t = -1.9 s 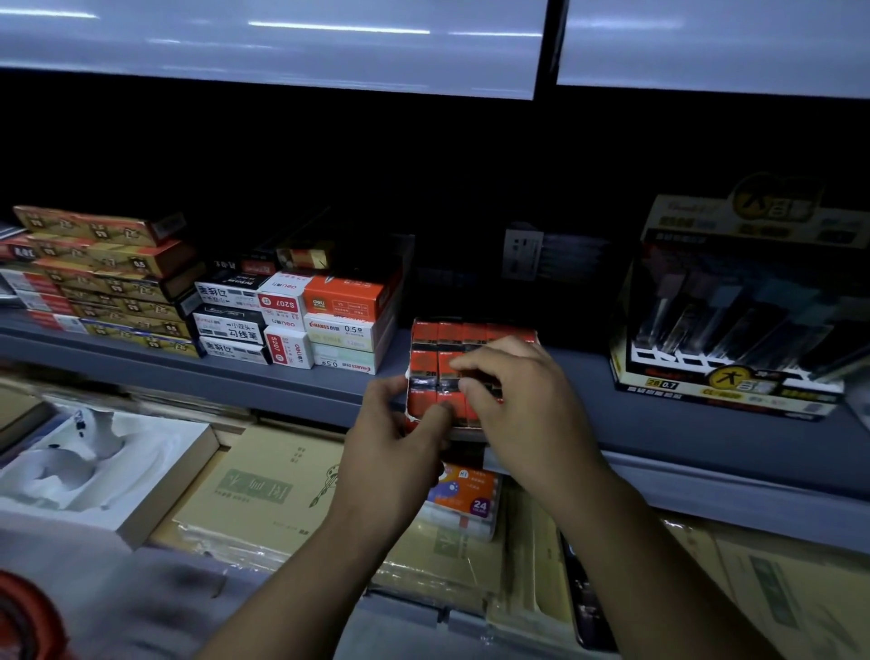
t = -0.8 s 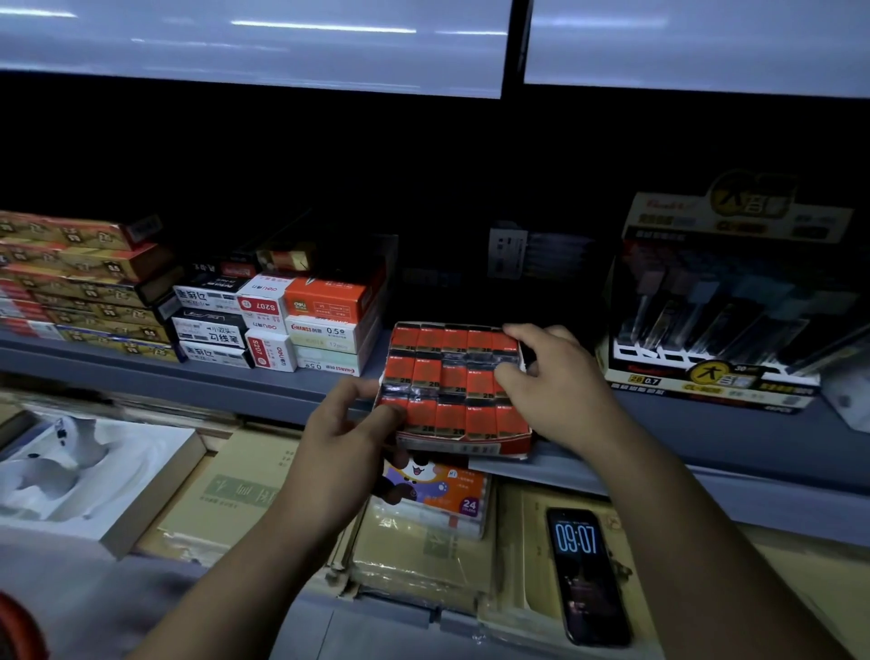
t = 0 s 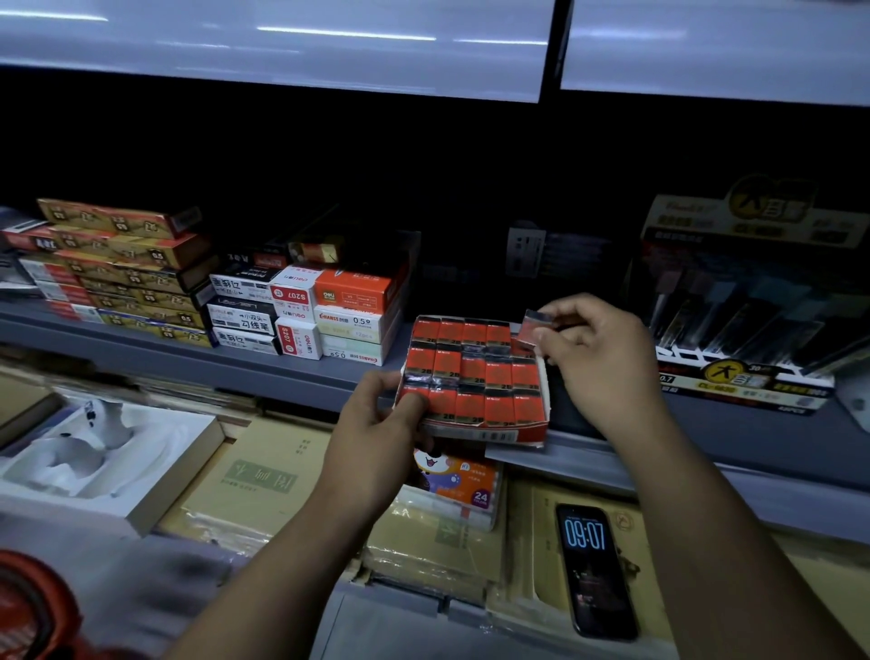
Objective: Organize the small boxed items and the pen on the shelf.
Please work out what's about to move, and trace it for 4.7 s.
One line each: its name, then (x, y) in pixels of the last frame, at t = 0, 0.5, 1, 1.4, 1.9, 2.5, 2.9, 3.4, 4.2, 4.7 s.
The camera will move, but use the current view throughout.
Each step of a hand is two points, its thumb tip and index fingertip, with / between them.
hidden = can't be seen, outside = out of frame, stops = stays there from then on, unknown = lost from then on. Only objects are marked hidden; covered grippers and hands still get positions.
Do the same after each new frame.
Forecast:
small red-sleeved eraser: (536, 329) (523, 338) (522, 336) hidden hidden hidden hidden hidden (522, 342) (522, 342)
left hand: (420, 390)/(423, 382) (425, 391)/(421, 381) (430, 449)/(448, 407) (440, 441)/(454, 400) (440, 441)/(453, 397) (440, 441)/(454, 398) (442, 442)/(455, 396) (415, 436)/(434, 396) (428, 432)/(428, 377) (425, 413)/(413, 353)
right hand: (535, 330)/(537, 320) (537, 346)/(523, 333) (514, 358)/(500, 292) (516, 362)/(495, 309) (526, 366)/(500, 313) (527, 366)/(502, 315) (520, 358)/(497, 316) (516, 360)/(504, 353) (463, 391)/(459, 373) (463, 392)/(459, 373)

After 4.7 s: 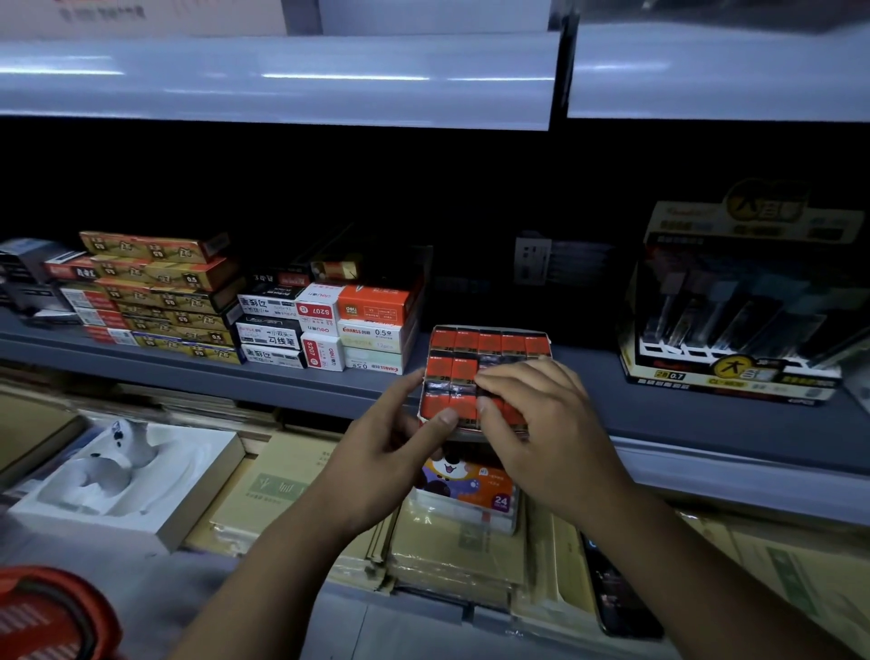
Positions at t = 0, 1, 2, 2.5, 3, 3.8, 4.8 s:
red open carton of small boxed items: (485, 378) (499, 368) (502, 335) stops
pencil lead display box: (741, 302) (741, 302) (741, 302) (741, 302) (745, 304) (708, 330) (708, 321)
left hand: (450, 415)/(433, 360) (456, 403)/(452, 381) (481, 350)/(451, 322) (628, 403)/(612, 370) (674, 386)/(661, 339) (617, 405)/(616, 378) (607, 401)/(590, 396)
right hand: (484, 396)/(478, 378) (519, 405)/(545, 395) (531, 351)/(551, 352) (701, 399)/(701, 370) (792, 410)/(830, 360) (780, 391)/(773, 406) (615, 297)/(626, 292)

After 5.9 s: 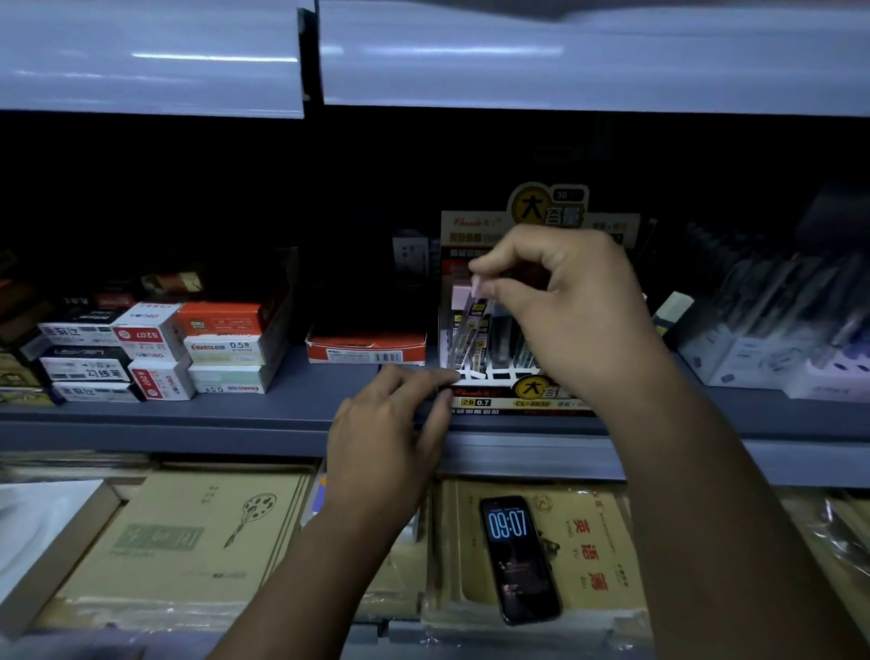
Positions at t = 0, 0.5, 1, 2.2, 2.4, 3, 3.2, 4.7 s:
blue-capped pencil lead tube: (506, 329) (506, 329) (506, 329) (506, 329) (506, 329) (506, 313) (519, 298) (518, 317)
left hand: (447, 391)/(453, 371) (445, 394)/(452, 370) (445, 395)/(454, 369) (445, 397)/(456, 369) (458, 400)/(459, 368) (475, 411)/(483, 375) (476, 412)/(483, 376) (489, 413)/(494, 381)
right hand: (485, 277)/(473, 273) (466, 283)/(457, 285) (486, 284)/(473, 269) (507, 300)/(493, 264) (521, 305)/(508, 282) (520, 274)/(504, 257) (545, 249)/(534, 250) (552, 265)/(528, 257)

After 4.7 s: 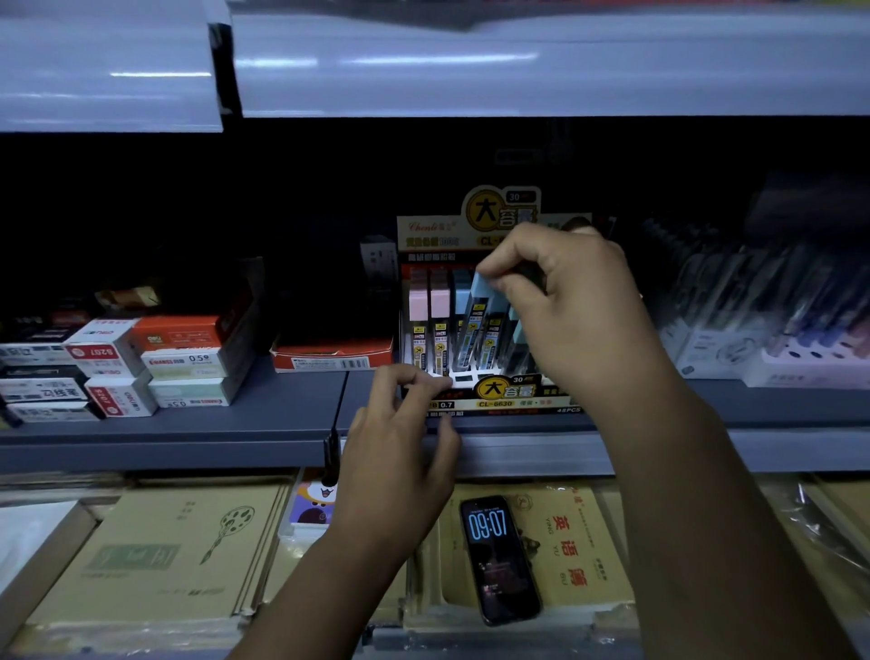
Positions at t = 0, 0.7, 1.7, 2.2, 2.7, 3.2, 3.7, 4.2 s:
teal-capped pencil lead tube: hidden hidden (520, 329) (519, 330) (518, 330) (518, 308) (524, 302) (522, 309)
left hand: (450, 416)/(454, 384) (447, 419)/(453, 381) (449, 414)/(454, 383) (471, 418)/(475, 377) (473, 412)/(491, 368) (469, 417)/(487, 369) stops
right hand: (499, 268)/(474, 260) (499, 266)/(476, 267) (511, 296)/(498, 273) (501, 306)/(486, 287) (548, 285)/(527, 287) (539, 254)/(527, 252) (538, 257)/(550, 251) (538, 267)/(524, 257)

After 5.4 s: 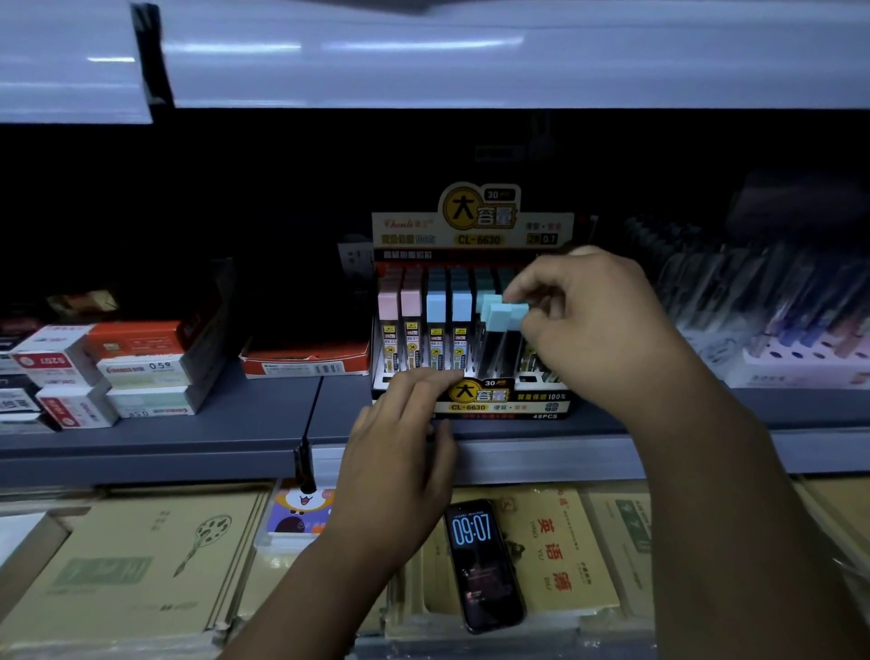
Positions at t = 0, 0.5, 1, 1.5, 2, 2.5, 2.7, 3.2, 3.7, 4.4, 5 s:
teal-capped pencil lead tube: (495, 339) (499, 330) (502, 311) (487, 316) (346, 378) (368, 573) outside outside outside outside outside
left hand: (444, 428)/(461, 373) (443, 428)/(462, 375) (443, 427)/(460, 374) (443, 426)/(462, 372) (445, 422)/(461, 370) (385, 416)/(406, 406) (340, 423)/(346, 399) (285, 581)/(282, 526) outside/(347, 649) outside outside
right hand: (535, 306)/(502, 296) (509, 290)/(496, 282) (529, 267)/(525, 272) (523, 279)/(523, 266) (421, 317)/(430, 267) (389, 346)/(381, 325) (364, 378)/(362, 338) (302, 546)/(294, 486) outside outside outside

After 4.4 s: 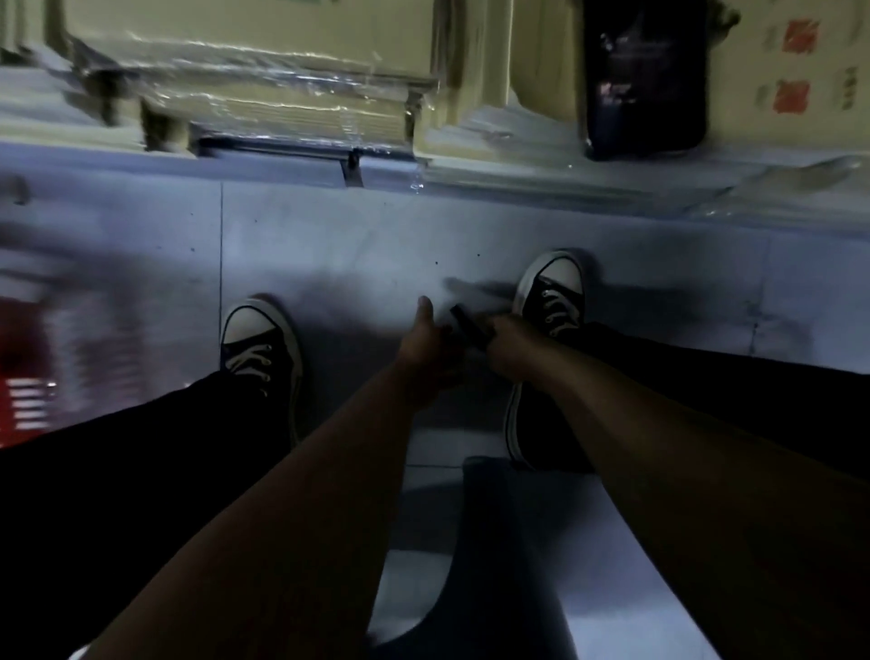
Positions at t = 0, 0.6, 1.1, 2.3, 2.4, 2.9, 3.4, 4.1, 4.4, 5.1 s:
teal-capped pencil lead tube: (469, 328) (448, 333) (381, 236) hidden hidden hidden hidden hidden hidden hidden
left hand: (426, 302)/(470, 336) (415, 298)/(452, 326) (377, 263)/(388, 225) unknown
right hand: (482, 348)/(477, 344) (439, 326)/(439, 317) (375, 205)/(399, 193) unknown

